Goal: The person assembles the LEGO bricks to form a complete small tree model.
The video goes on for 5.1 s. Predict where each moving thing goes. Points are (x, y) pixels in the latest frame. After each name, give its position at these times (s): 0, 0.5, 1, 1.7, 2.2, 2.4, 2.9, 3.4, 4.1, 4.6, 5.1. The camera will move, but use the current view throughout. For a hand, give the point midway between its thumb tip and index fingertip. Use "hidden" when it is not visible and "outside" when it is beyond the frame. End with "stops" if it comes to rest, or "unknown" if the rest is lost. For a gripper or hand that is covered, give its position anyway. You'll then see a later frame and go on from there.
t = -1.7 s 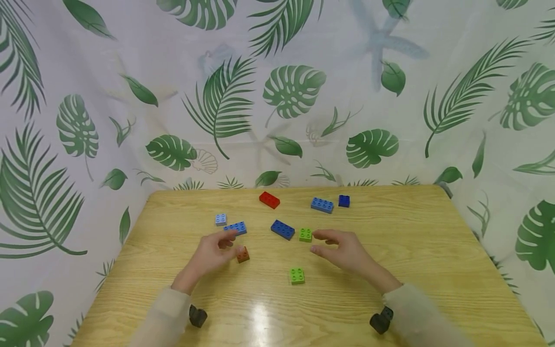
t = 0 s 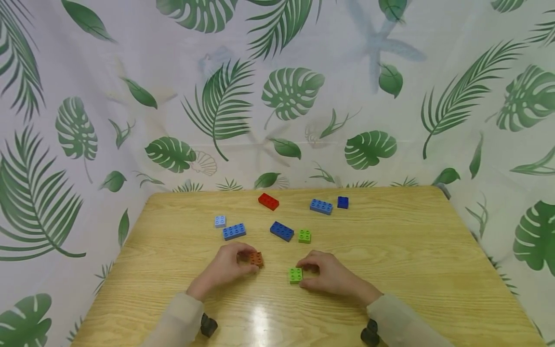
brown square brick: (257, 259) (271, 261) (282, 264) (290, 269) (295, 270) stops
left hand: (268, 253) (281, 255) (291, 259) (300, 263) (303, 264) stops
right hand: (304, 267) (304, 266) (304, 266) (303, 266) (303, 266) (303, 266) (303, 266) (304, 264) (309, 261) (313, 233) (313, 231)

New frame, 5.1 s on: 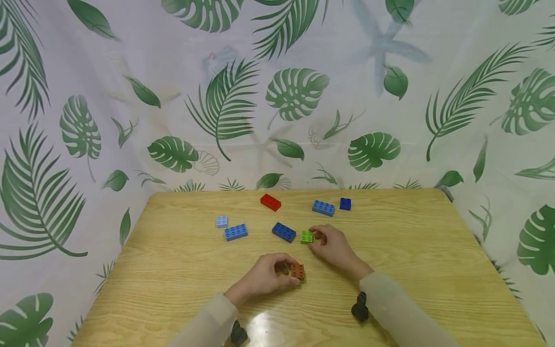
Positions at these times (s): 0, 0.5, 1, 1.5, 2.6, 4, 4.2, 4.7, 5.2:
lime green square brick: (307, 237) (306, 237) (307, 239) (304, 248) (299, 267) stops
left hand: (307, 265) (306, 264) (307, 264) (306, 265) (306, 266) (306, 266) (306, 267) (300, 262) (264, 232)
right hand: (315, 232) (315, 232) (315, 234) (313, 244) (307, 261) stops

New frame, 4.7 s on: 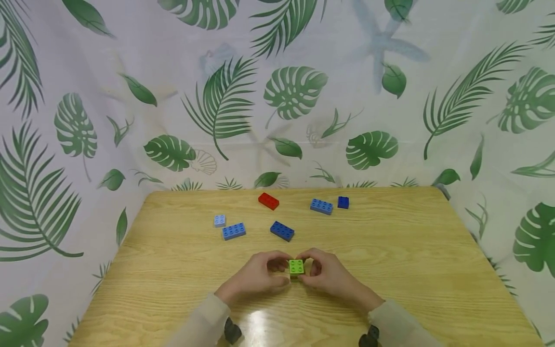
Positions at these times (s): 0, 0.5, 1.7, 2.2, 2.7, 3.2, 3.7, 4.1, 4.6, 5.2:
medium blue long brick: (234, 231) (234, 231) (236, 232) (241, 235) (254, 239) (269, 247) (280, 259) (283, 263) stops
left hand: (298, 261) (262, 231) (252, 225) (256, 229) (269, 233) (283, 241) (292, 252) (296, 256) stops

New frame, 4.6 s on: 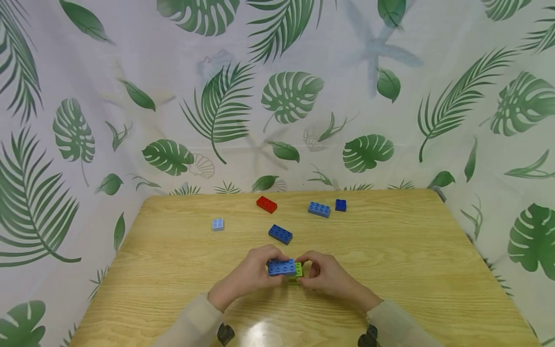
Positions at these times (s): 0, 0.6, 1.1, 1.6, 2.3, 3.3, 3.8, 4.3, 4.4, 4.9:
right hand: (304, 264) (303, 264) (303, 263) (303, 264) (312, 255) (330, 209) stops

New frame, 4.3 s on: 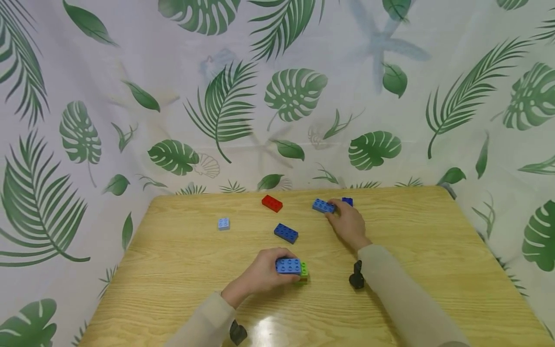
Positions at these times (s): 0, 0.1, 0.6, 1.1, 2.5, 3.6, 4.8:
medium blue long brick: (323, 206) (325, 206) (324, 210) (321, 220) (316, 259) (315, 265) (315, 265)
right hand: (331, 204) (333, 204) (332, 207) (330, 217) (325, 252) (314, 257) (315, 258)

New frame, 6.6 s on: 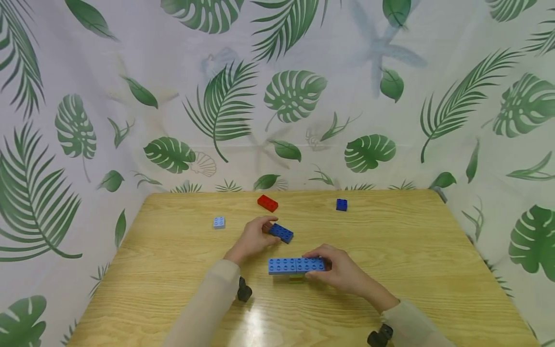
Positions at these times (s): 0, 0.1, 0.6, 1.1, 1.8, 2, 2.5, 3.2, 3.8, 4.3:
dark blue long brick: (281, 233) (281, 234) (283, 235) (281, 234) (286, 241) (287, 248) (288, 258) stops
left hand: (287, 224) (288, 224) (288, 229) (287, 231) (290, 239) (291, 245) (291, 253) stops

